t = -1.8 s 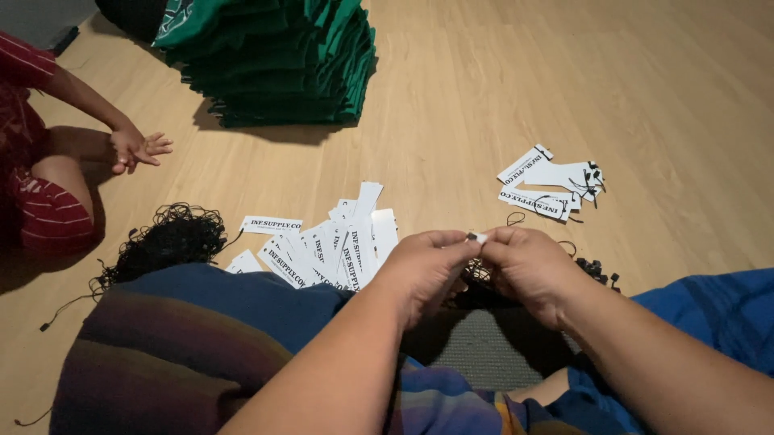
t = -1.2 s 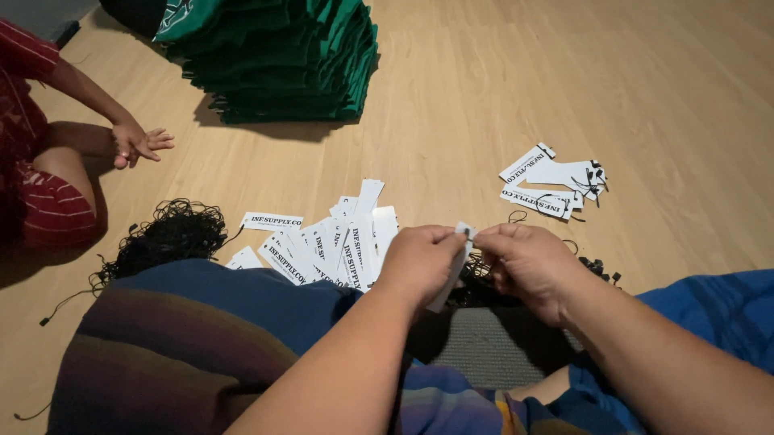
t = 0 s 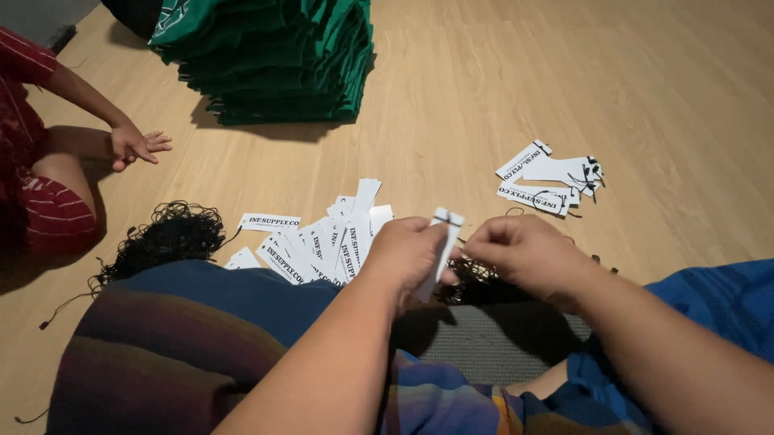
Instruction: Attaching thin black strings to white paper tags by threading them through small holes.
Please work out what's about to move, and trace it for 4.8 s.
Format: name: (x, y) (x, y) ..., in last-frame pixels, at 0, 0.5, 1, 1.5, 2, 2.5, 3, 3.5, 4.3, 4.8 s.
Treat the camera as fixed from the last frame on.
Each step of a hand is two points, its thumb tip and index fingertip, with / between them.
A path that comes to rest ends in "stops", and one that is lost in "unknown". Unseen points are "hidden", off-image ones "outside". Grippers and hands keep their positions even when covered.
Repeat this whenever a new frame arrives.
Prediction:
white paper tag: (438, 251) (445, 258) (452, 265) (464, 265) (459, 249) (459, 254) (465, 249) (460, 253) (458, 297) (479, 281)
thin black string: (456, 232) (437, 240) (458, 241) (466, 252) (463, 241) (467, 245) (471, 239) (463, 241) (477, 257) (467, 244)
left hand: (454, 229)/(453, 235) (448, 289)/(450, 288) (489, 276)/(456, 278) (495, 261)/(456, 270) (470, 233)/(453, 258) (481, 252)/(462, 263) (483, 249)/(466, 246) (473, 239)/(458, 256) (477, 258)/(473, 265) (478, 269)/(468, 281)
right hand: (466, 252)/(470, 259) (454, 285)/(458, 276) (459, 256)/(465, 257) (469, 248)/(473, 251) (466, 228)/(475, 236) (466, 233)/(477, 243) (471, 228)/(483, 237) (469, 231)/(476, 242) (473, 241)/(481, 249) (468, 250)/(478, 257)

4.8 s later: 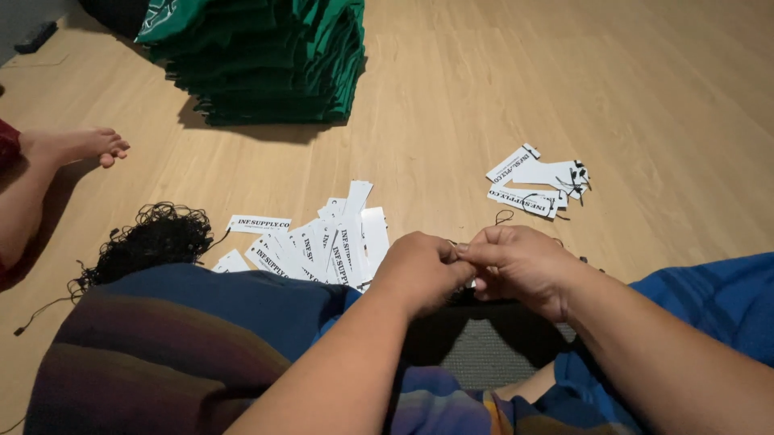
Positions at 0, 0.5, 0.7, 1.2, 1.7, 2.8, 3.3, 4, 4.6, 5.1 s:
white paper tag: (469, 283) (452, 255) (423, 253) (539, 171) stops
thin black string: (457, 247) (464, 259) (429, 229) (563, 145) hidden hidden hidden hidden hidden hidden
thin black string: hidden hidden hidden hidden hidden (460, 250) (459, 254) (380, 199) (456, 253) (460, 241)
left hand: (468, 271)/(458, 283) (448, 240)/(448, 246) (417, 217)/(414, 219) (355, 251)/(338, 237) (341, 258)/(333, 249) (455, 264)/(457, 261) (462, 261)/(460, 252) (408, 226)/(409, 226) (450, 260)/(454, 266) (444, 251)/(445, 262)
right hand: (458, 252)/(468, 259) (452, 238)/(461, 246) (434, 265)/(437, 271) (509, 219)/(505, 218) (486, 277)/(486, 278) (464, 257)/(465, 261) (461, 257)/(463, 261) (492, 232)/(494, 219) (464, 254)/(460, 258) (493, 244)/(490, 231)

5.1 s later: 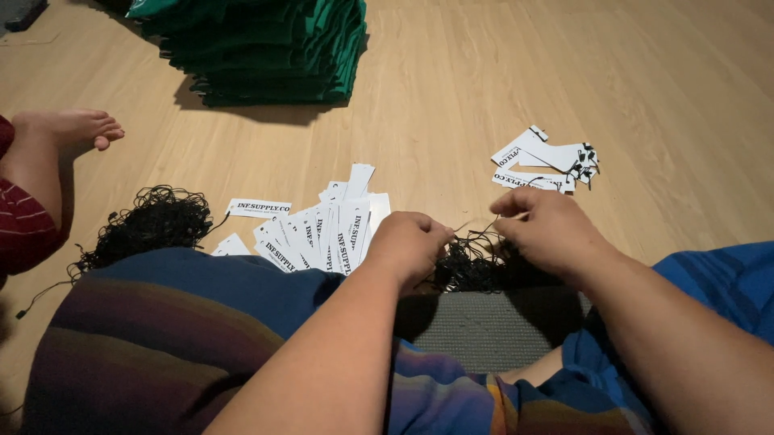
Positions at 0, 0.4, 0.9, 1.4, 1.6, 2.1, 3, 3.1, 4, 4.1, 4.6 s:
white paper tag: hidden hidden hidden hidden hidden (341, 199) (454, 218) (447, 215) (445, 254) (444, 254) (433, 239)
thin black string: (464, 225) (461, 238) (444, 229) (463, 234) (461, 235) (461, 236) (479, 197) (471, 208) (469, 242) (468, 241) (483, 194)
left hand: (448, 235)/(449, 246) (464, 241)/(455, 249) (431, 227)/(430, 230) (350, 252)/(331, 238) (340, 247)/(344, 249) (326, 227)/(327, 226) (453, 213)/(445, 217) (446, 215)/(440, 210) (460, 244)/(466, 235) (461, 244)/(465, 234) (442, 218)/(437, 210)
right hand: (498, 227)/(495, 214) (453, 259)/(439, 245) (471, 231)/(467, 239) (473, 235)/(468, 238) (470, 239)/(467, 242) (473, 239)/(468, 242) (483, 202)/(479, 204) (479, 210)/(477, 215) (463, 234)/(465, 235) (465, 234)/(468, 235) (531, 174)/(529, 182)

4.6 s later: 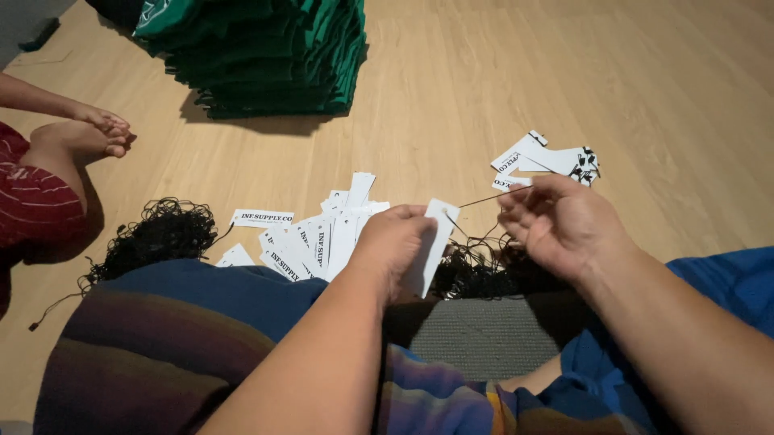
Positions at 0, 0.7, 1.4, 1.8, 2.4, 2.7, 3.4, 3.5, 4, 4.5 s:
white paper tag: (432, 247) (425, 247) (438, 223) (443, 228) (435, 256) (449, 257) (441, 257) (436, 257) (470, 262) (439, 229)
thin black string: (481, 201) (441, 224) (445, 220) (450, 222) (451, 223) (463, 216) (460, 223) (457, 225) (471, 219) (448, 218)
left hand: (440, 225)/(436, 218) (434, 239)/(437, 223) (455, 231)/(433, 218) (446, 232)/(443, 212) (451, 231)/(433, 214) (466, 214)/(460, 210) (466, 225)/(453, 217) (453, 222)/(442, 215) (488, 233)/(469, 230) (427, 218)/(432, 217)
right hand: (528, 181)/(527, 188) (449, 239)/(444, 236) (460, 227)/(461, 234) (459, 232)/(465, 239) (455, 233)/(459, 241) (468, 228)/(468, 229) (456, 234)/(464, 238) (458, 231)/(464, 234) (462, 220)/(464, 224) (459, 230)/(458, 233)

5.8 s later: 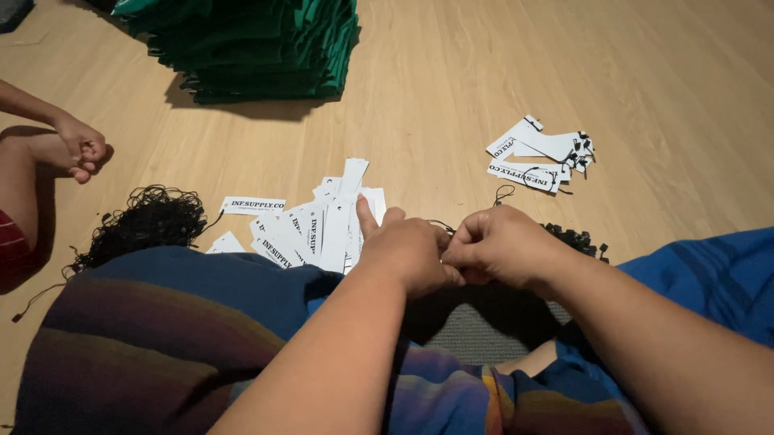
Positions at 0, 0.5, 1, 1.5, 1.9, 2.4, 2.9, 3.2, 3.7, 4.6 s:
white paper tag: hidden hidden (431, 217) (437, 206) (443, 197) (454, 187) (468, 197) (460, 189) (457, 199) (444, 218)
thin black string: (443, 226) (465, 249) (457, 229) (460, 233) (459, 227) (448, 216) (427, 234) (432, 206) (438, 210) (407, 220)
left hand: (461, 276)/(448, 254) (464, 241)/(463, 234) (449, 212)/(450, 221) (463, 221)/(460, 224) (465, 224)/(423, 205) (462, 227)/(449, 209) (444, 215)/(434, 212) (435, 214)/(432, 210) (447, 223)/(437, 209) (405, 213)/(405, 211)
right hand: (446, 264)/(452, 266) (450, 235)/(460, 238) (456, 207)/(463, 214) (458, 202)/(464, 211) (456, 202)/(461, 211) (462, 213)/(466, 219) (439, 231)/(437, 228) (436, 220)/(435, 227) (446, 226)/(436, 220) (458, 236)/(455, 209)

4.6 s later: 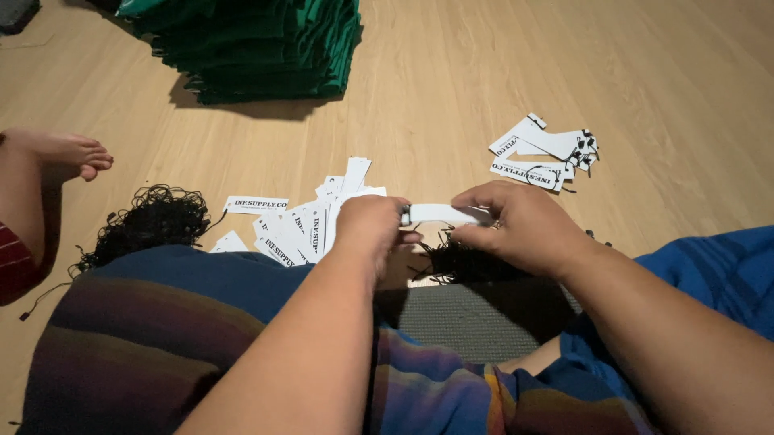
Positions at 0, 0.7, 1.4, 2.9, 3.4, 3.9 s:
white paper tag: (445, 215) (551, 151) stops
thin black string: (409, 217) (564, 133) stops
white paper tag: hidden hidden hidden (366, 193) (427, 200) (450, 215)
thin black string: hidden hidden (465, 225) (456, 217) (475, 172) (481, 178)
left hand: (406, 211)/(407, 209) (357, 240)/(348, 228) (334, 244)/(318, 230) (363, 200)/(365, 198) (431, 201)/(435, 186) (458, 202)/(458, 195)
right hand: (460, 233)/(456, 207) (501, 256)/(494, 249) (472, 228)/(461, 231) (468, 217)/(461, 207) (474, 178)/(474, 175) (473, 186)/(474, 184)

